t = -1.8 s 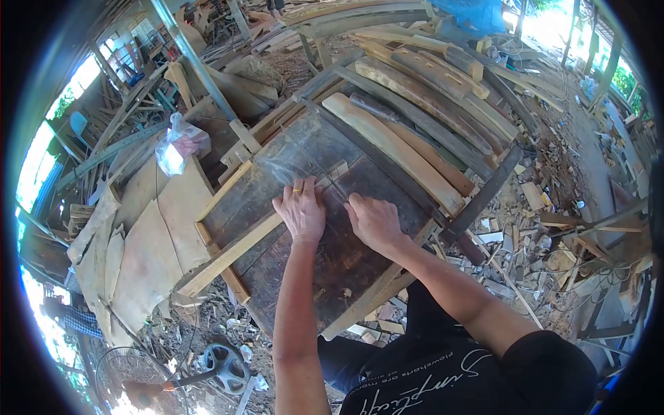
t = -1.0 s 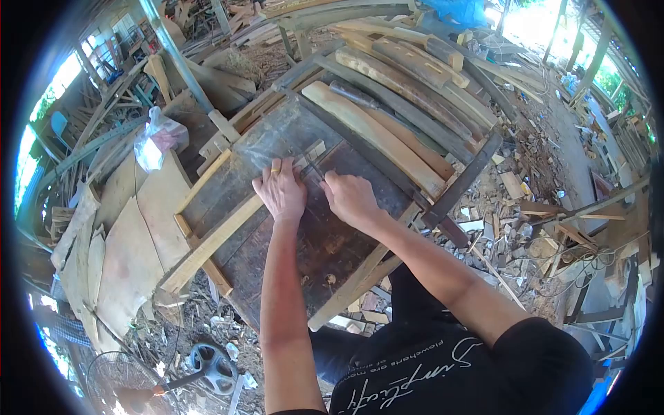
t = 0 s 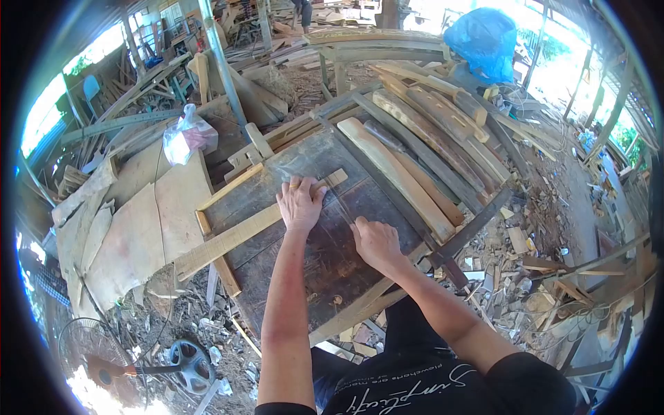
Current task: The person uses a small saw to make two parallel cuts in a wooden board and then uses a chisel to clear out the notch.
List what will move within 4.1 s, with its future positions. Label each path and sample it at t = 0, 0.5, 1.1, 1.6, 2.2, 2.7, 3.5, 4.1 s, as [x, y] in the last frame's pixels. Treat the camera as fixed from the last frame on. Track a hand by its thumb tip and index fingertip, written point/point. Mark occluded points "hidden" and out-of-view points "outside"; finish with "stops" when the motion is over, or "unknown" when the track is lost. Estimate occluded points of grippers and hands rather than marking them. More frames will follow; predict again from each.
small hand saw: [341, 205] [333, 197] [329, 189] [336, 200] [318, 177] [317, 190] [309, 177] [316, 182]
left hand: [322, 190]/[314, 184] [322, 190]/[314, 183] [321, 190]/[313, 183] [321, 191]/[313, 183] [321, 192]/[312, 183] [305, 190]/[294, 186] [312, 191]/[304, 185] [312, 194]/[305, 185]
right hand: [353, 226]/[361, 231] [348, 217]/[355, 220] [341, 207]/[349, 210] [352, 223]/[360, 226] [333, 198]/[343, 200] [332, 209]/[340, 209] [329, 202]/[334, 203] [332, 207]/[341, 210]

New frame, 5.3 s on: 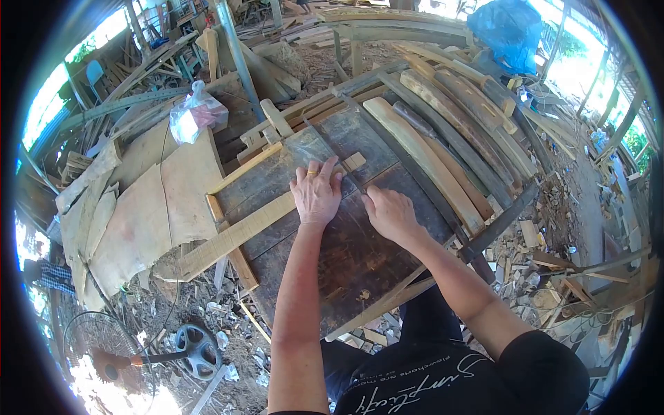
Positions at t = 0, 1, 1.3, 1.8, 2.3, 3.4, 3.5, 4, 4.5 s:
left hand: [337, 176]/[334, 159] [340, 177]/[343, 159] [333, 173]/[327, 161] [340, 180]/[333, 169] [337, 183]/[329, 176] [338, 184]/[330, 175] [326, 185]/[324, 181] [263, 289]/[257, 285] [263, 286]/[256, 284]
right hand: [367, 198]/[374, 200] [353, 180]/[361, 184] [369, 202]/[373, 203] [369, 201]/[371, 204] [352, 183]/[356, 185] [371, 185]/[373, 177] [354, 177]/[357, 169] [363, 192]/[366, 186] [367, 206]/[372, 204]

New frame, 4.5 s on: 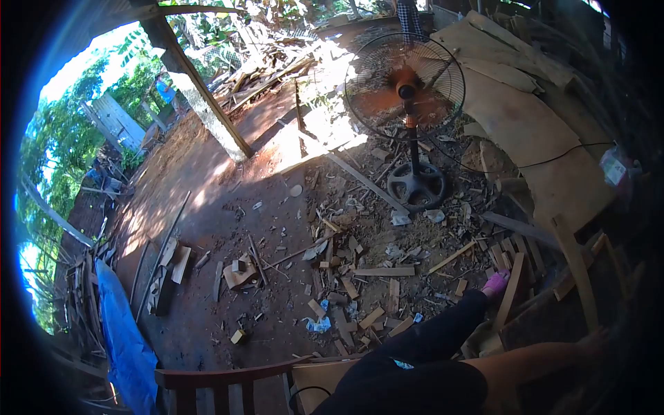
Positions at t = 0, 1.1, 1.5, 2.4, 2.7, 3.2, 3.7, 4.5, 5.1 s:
left hand: [509, 279]/[511, 271] [510, 280]/[513, 274] [509, 287]/[513, 281] [511, 280]/[511, 277] [582, 342]/[585, 337] [591, 367]/[596, 365] [591, 366]/[597, 363] stops
right hand: [579, 388]/[578, 391] [587, 381]/[584, 383] [592, 366]/[589, 368] [580, 383]/[581, 381] [589, 363]/[591, 362] [585, 382]/[584, 385] [583, 384]/[581, 388] [586, 381]/[583, 385] [579, 389]/[576, 393]

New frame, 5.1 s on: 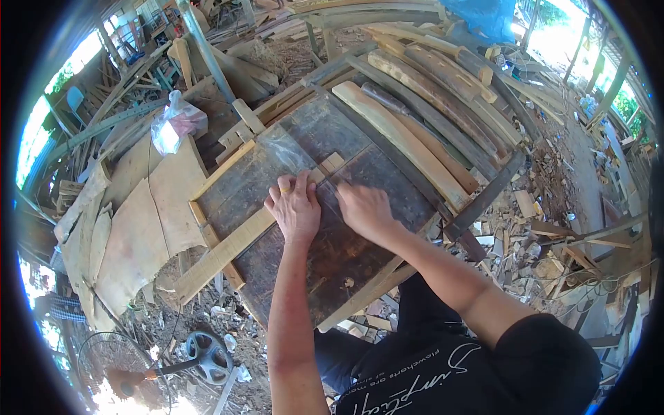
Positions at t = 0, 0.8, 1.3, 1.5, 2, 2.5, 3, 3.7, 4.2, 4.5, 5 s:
small hand saw: [323, 172] [324, 177] [313, 166] [330, 185] [320, 170] [313, 162] [321, 175] [314, 172] [318, 180] [309, 171] [316, 176]
left hand: [311, 187]/[305, 173] [311, 188]/[306, 174] [310, 187]/[306, 173] [310, 187]/[306, 174] [310, 186]/[306, 173] [309, 185]/[304, 173] [308, 185]/[303, 172] [306, 185]/[301, 169] [309, 194]/[318, 166] stops
right hand: [341, 196]/[347, 197] [342, 198]/[350, 198] [334, 188]/[338, 189] [352, 211]/[357, 211] [340, 195]/[346, 196] [333, 188]/[338, 188] [342, 198]/[351, 197] [341, 199]/[353, 198] [341, 204]/[356, 204] [328, 192]/[343, 190] [334, 198]/[349, 198]

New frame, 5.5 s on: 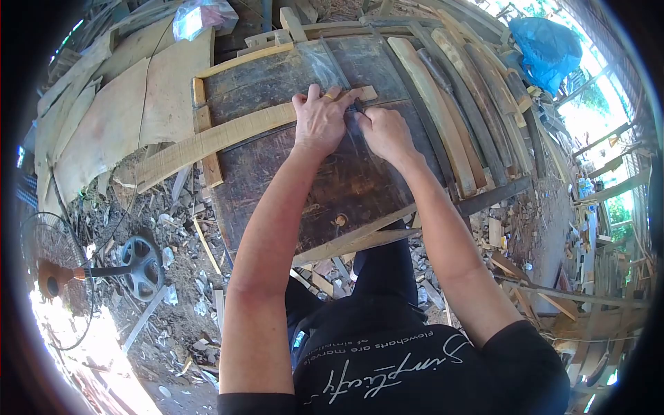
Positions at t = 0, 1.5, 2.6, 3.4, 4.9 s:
left hand: [340, 111]/[358, 91] [344, 103]/[352, 82] [340, 105]/[334, 95] [343, 104]/[336, 86] [342, 100]/[335, 90]
right hand: [359, 116]/[369, 125] [358, 114]/[370, 123] [365, 129]/[366, 132] [365, 127]/[368, 118] [366, 120]/[366, 124]

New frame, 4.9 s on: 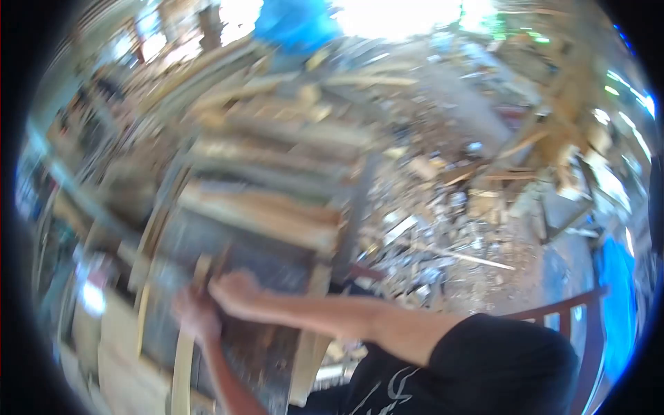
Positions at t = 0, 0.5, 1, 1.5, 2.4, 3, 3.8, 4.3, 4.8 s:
small hand saw: [195, 280] [204, 281] [215, 289] [214, 289] [203, 281] [197, 276] [196, 274] [207, 280] [213, 278]
right hand: [222, 292]/[226, 292] [237, 302]/[232, 295] [247, 304]/[250, 302] [245, 304]/[249, 303] unknown

